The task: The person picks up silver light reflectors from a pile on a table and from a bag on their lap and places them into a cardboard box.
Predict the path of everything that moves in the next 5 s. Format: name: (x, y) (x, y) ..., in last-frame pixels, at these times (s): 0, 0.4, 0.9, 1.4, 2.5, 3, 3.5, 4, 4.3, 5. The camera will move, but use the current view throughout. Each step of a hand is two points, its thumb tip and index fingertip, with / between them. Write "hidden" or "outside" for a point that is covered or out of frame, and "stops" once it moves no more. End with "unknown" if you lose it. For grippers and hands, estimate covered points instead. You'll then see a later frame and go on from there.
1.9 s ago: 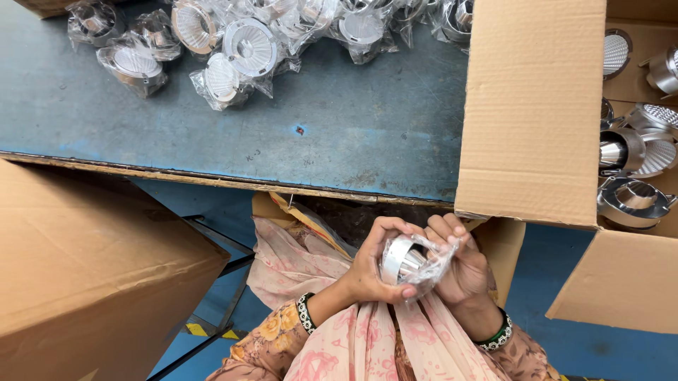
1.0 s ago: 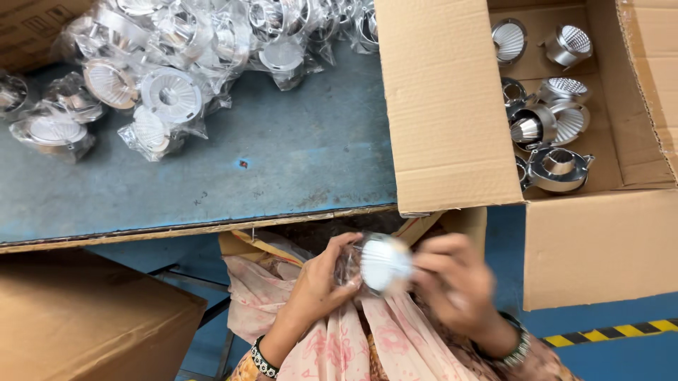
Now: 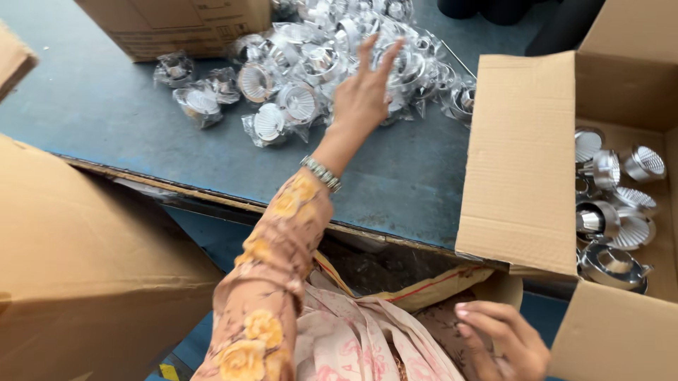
silver light reflector: hidden (401, 73) (405, 259) (426, 290) (441, 292) (412, 278) (419, 313) (405, 335) (439, 366) (661, 278)
clear plastic wrapper: hidden (406, 70) (397, 258) (397, 280) (422, 298) (400, 267) (376, 272) (363, 292) (374, 276) hidden
left hand: (378, 95)/(393, 51) (394, 94)/(398, 83) (383, 277)/(384, 265) (412, 294)/(413, 268) (412, 295)/(405, 293) (409, 299)/(397, 289) (358, 242)/(358, 251) (346, 250)/(343, 257) (351, 248)/(343, 254) (376, 288)/(380, 279)
right hand: (462, 318)/(469, 312) (444, 314)/(449, 305) (400, 306)/(434, 233) (404, 312)/(426, 251) (463, 320)/(442, 273) (426, 296)/(432, 262) (439, 305)/(423, 286) (425, 322)/(405, 305) (451, 341)/(429, 338) outside

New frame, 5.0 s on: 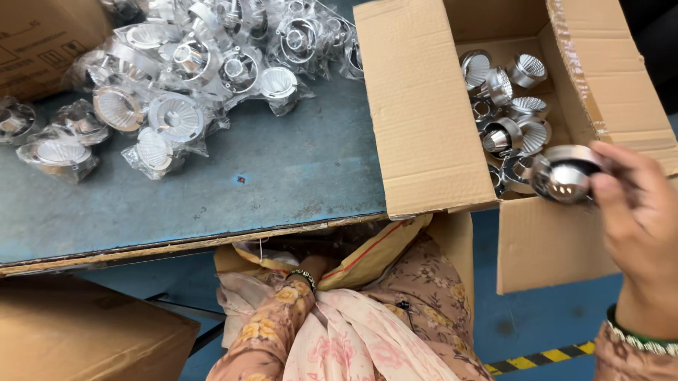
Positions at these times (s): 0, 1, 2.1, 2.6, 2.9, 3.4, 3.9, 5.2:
silver light reflector: (569, 175) (523, 129) stops
silver light reflector: hidden hidden (361, 253) (367, 260) (378, 255) (377, 267) (402, 242) (368, 247)
silver light reflector: (239, 71) (245, 56) (256, 164) (265, 164) stops
clear plastic wrapper: hidden hidden (362, 253) (370, 265) (380, 261) (374, 268) (409, 243) (380, 241)
left hand: (345, 261)/(347, 250) (255, 76)/(247, 36) (294, 206)/(282, 177) (370, 276)/(361, 254) (375, 271)/(364, 253) (363, 263)/(356, 258) (322, 257)/(327, 259) (368, 271)/(345, 233)
right hand: (601, 176)/(602, 153) (412, 306)/(408, 296) (368, 282)/(371, 226) (365, 291)/(367, 220) (370, 293)/(370, 216) (366, 298)/(362, 238) (414, 259)/(402, 225) (392, 240)/(374, 240)

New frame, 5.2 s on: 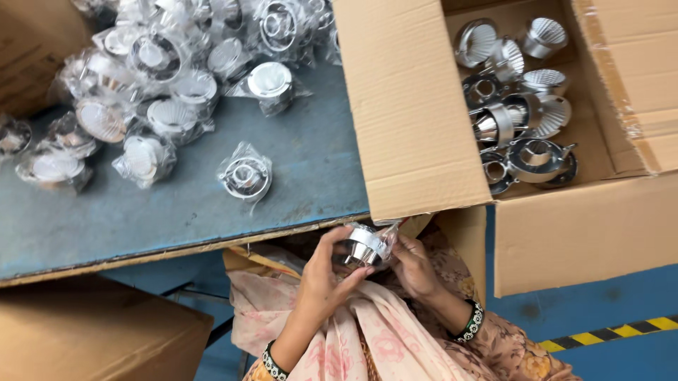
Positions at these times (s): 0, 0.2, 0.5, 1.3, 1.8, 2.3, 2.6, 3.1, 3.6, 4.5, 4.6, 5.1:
silver light reflector: (366, 248) (333, 248) (557, 189) (532, 166) stops
silver light reflector: (246, 177) (246, 177) (246, 177) (246, 177) (353, 257) (370, 251) (377, 257) (377, 259) (386, 256) (381, 250) (380, 248) (363, 250)
clear plastic wrapper: (381, 239) (387, 235) (390, 260) (380, 288) (384, 296) (378, 303) (380, 297) (378, 296) (383, 294) hidden hidden hidden
clear plastic wrapper: (246, 169) (246, 169) (246, 169) (246, 169) (366, 252) (369, 249) (375, 256) (371, 261) (378, 258) (363, 246) (364, 244) (347, 247)
left hand: (368, 272)/(344, 232) (349, 268)/(316, 222) (505, 225)/(515, 157) (266, 194)/(202, 154) (348, 283)/(340, 215) (355, 262)/(348, 239) (370, 268)/(361, 255) (372, 271)/(361, 261) (358, 265)/(354, 263) (361, 249)/(353, 254) (366, 251)/(353, 254) (349, 260)/(354, 244)
right hand: (396, 237)/(377, 237) (415, 228)/(399, 234) (410, 227)/(396, 233) (380, 245)/(370, 235) (393, 238)/(364, 230) (381, 271)/(366, 217) (368, 294)/(363, 229) (372, 285)/(365, 241) (390, 279)/(374, 243) (366, 271)/(377, 221) (367, 270)/(377, 218) (359, 285)/(372, 218)

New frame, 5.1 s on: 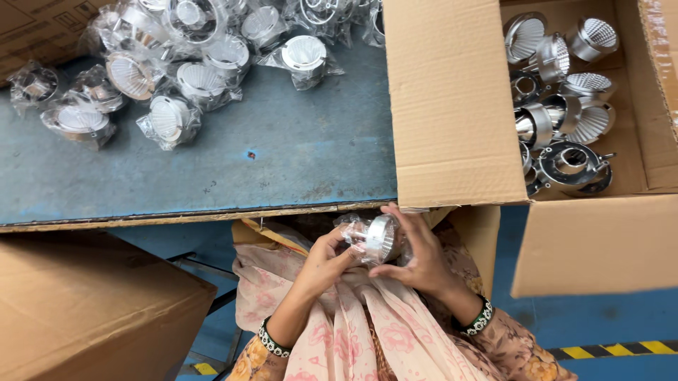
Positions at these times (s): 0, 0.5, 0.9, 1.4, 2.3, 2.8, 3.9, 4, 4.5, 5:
silver light reflector: (376, 238) (379, 242) (417, 204) (545, 128) stops
silver light reflector: (304, 57) (304, 57) (304, 57) (304, 57) (314, 44) (318, 113) (380, 239) (374, 242) (395, 229) (387, 230)
clear plastic wrapper: (363, 234) (393, 227) (397, 243) (379, 242) hidden hidden hidden hidden hidden hidden
clear plastic wrapper: hidden hidden hidden hidden (324, 52) (327, 109) (379, 233) (374, 237) (391, 232) (383, 235)
left hand: (363, 246)/(369, 232) (358, 246)/(363, 234) (401, 222)/(396, 207) (516, 159)/(525, 124) (325, 88)/(316, 45) (322, 130)/(309, 112) (367, 243)/(358, 232) (369, 247)/(357, 238) (370, 256)/(357, 250) (356, 240)/(361, 233)
right hand: (372, 273)/(392, 207) (417, 233)/(418, 235) (419, 224)/(422, 228) (383, 250)/(395, 249) (394, 202)/(396, 199) (380, 225)/(382, 213) (367, 258)/(373, 215) (363, 261)/(368, 219) (419, 251)/(396, 204) (414, 246)/(389, 205)

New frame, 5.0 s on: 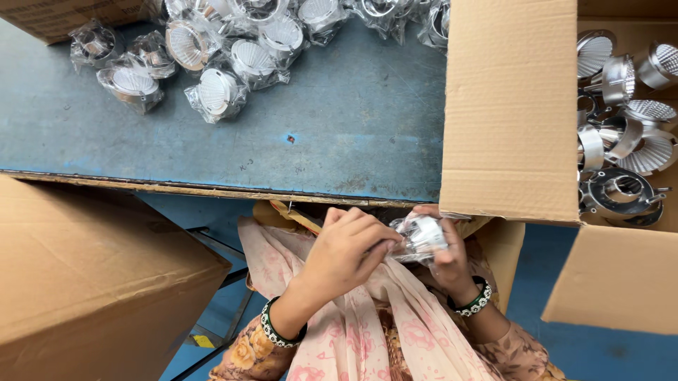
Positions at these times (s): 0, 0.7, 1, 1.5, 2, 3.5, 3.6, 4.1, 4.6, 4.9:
silver light reflector: (421, 237) (388, 238) (413, 257) (378, 252) (332, 245) (677, 160) stops
silver light reflector: hidden hidden hidden hidden hidden hidden hidden hidden (391, 75) (327, 146)
clear plastic wrapper: (413, 241) (391, 238) (419, 252) (383, 246) (341, 239) (458, 275) (448, 275) (443, 266) (438, 259) (424, 267)
clear plastic wrapper: hidden hidden hidden hidden hidden hidden hidden hidden (394, 80) (328, 143)
left hand: (387, 244)/(392, 238) (393, 269)/(380, 213) (407, 285)/(410, 233) (420, 278)/(430, 247) (329, 241)/(320, 233) (540, 59)/(543, 46) (468, 22)/(475, 7) (466, 15)/outside (385, 102)/(405, 68) (328, 173)/(320, 149)
right hand: (444, 256)/(418, 211) (415, 246)/(399, 200) (425, 238)/(416, 207) (427, 221)/(426, 206) (356, 254)/(342, 206) (466, 256)/(470, 248) (456, 254)/(449, 238) (449, 230)/(448, 227) (429, 241)/(427, 242) (411, 246)/(410, 246)

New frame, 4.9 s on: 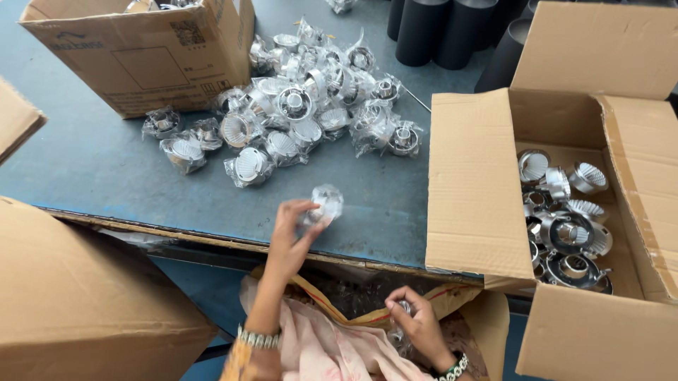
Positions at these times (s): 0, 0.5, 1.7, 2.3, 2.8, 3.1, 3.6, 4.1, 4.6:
silver light reflector: (324, 205) (399, 300) (390, 313) (392, 340) (384, 309) (378, 310) (381, 309) (373, 314) (390, 309)
clear plastic wrapper: (400, 326) (416, 343) (417, 345) hidden hidden hidden hidden hidden hidden
clear plastic wrapper: (325, 203) (401, 294) (397, 309) (393, 343) (384, 309) (378, 312) (378, 307) (357, 292) (338, 285)
left hand: (322, 227)/(318, 207) (380, 301)/(385, 286) (388, 299)/(388, 294) (395, 317)/(389, 317) (384, 287)/(373, 286) (384, 308)/(379, 299) (382, 284)/(374, 282) (360, 267)/(358, 271) (332, 250)/(328, 250)
right hand: (390, 304)/(389, 306) (411, 299)/(411, 281) (398, 315)/(404, 301) (395, 328)/(400, 327) (368, 320)/(379, 285) (377, 320)/(381, 288) (379, 308)/(385, 282) (371, 329)/(381, 294) (394, 319)/(403, 290)

